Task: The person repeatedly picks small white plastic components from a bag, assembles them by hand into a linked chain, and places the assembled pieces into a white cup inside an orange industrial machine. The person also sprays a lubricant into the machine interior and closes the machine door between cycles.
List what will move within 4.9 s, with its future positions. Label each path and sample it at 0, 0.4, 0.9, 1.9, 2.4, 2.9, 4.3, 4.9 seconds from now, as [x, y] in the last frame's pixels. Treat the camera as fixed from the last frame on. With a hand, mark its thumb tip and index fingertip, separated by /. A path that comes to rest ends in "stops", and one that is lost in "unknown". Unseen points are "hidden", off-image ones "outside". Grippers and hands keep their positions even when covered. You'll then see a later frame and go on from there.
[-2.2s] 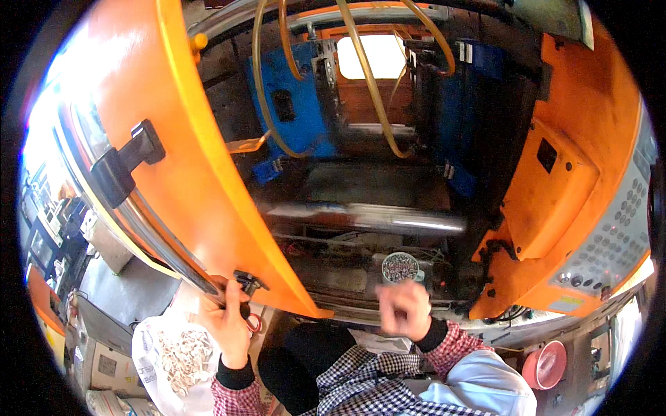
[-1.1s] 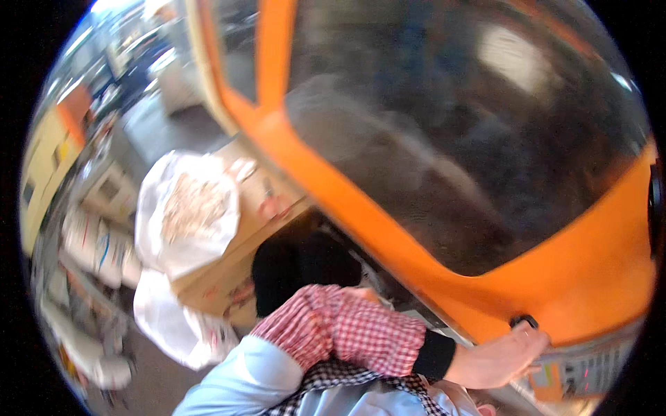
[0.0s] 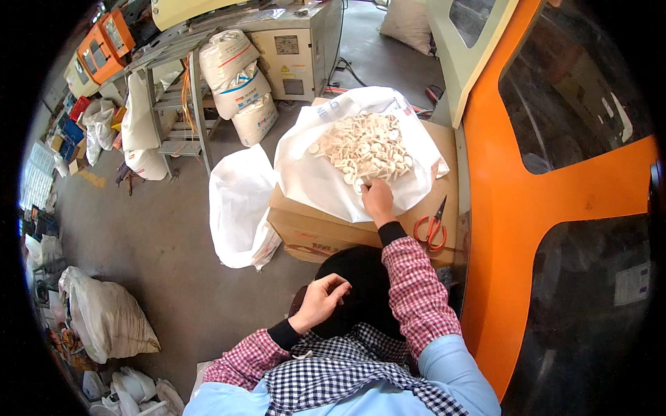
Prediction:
white curved plastic runner: [358, 183] [332, 241] [328, 270] [286, 233] [333, 313] [289, 276] hidden hidden
white round plastic part: hidden [344, 272] [332, 312] [322, 254] hidden hidden hidden hidden
white round plastic part: hidden [343, 243] [330, 288] [309, 246] [334, 279] hidden hidden hidden
left hand: [346, 281]/[348, 283] [334, 240]/[344, 239] [324, 278]/[332, 283] [292, 240]/[301, 242] [315, 292]/[323, 283] [293, 288]/[297, 284] outside outside
right hand: [361, 184]/[367, 185] [354, 250]/[353, 251] [340, 296]/[336, 279] [334, 259]/[321, 244] [336, 271]/[329, 272] [399, 173]/[392, 167] [388, 320]/[391, 314] [377, 334]/[383, 326]

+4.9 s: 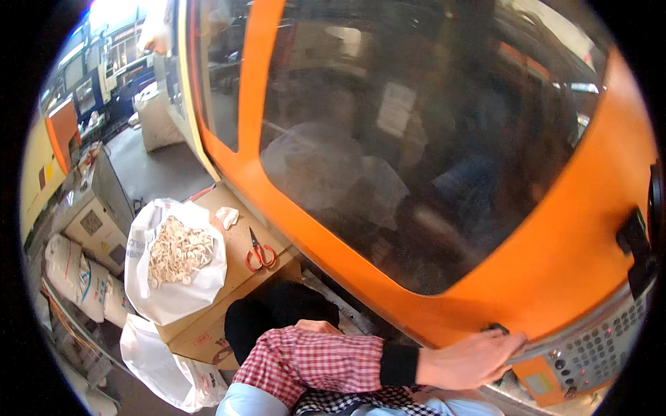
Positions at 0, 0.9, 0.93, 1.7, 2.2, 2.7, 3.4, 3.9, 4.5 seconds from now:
orange sliding machine door with window: [437, 166] [280, 125] [277, 123] [265, 94] stops
left hand: [505, 370]/[520, 341] [288, 205]/[282, 187] [285, 203]/[278, 186] [399, 271]/[403, 275] [401, 262]/[417, 273] [372, 296]/[378, 296] [265, 321]/[271, 320] stops
right hand: [295, 344]/[293, 337] [429, 289]/[432, 279] [429, 289]/[431, 279] [429, 279]/[432, 274] [424, 278]/[423, 272] [380, 299]/[380, 275] [272, 322]/[268, 317] stops

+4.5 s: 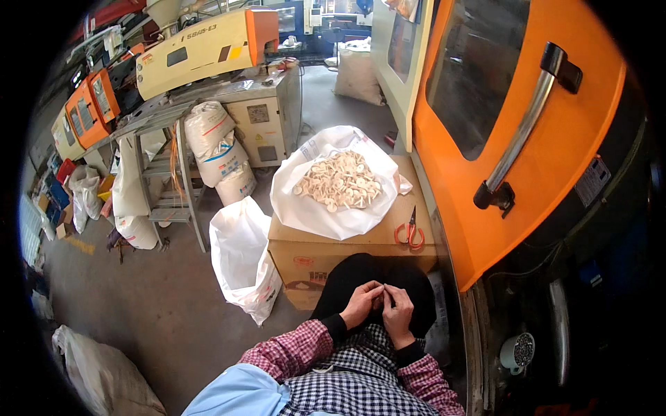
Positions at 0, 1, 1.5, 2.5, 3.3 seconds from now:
right hand: [388, 292]/[387, 287] [378, 288]/[379, 284] [378, 288]/[379, 284] [379, 289]/[380, 285] [554, 276]/[558, 271]

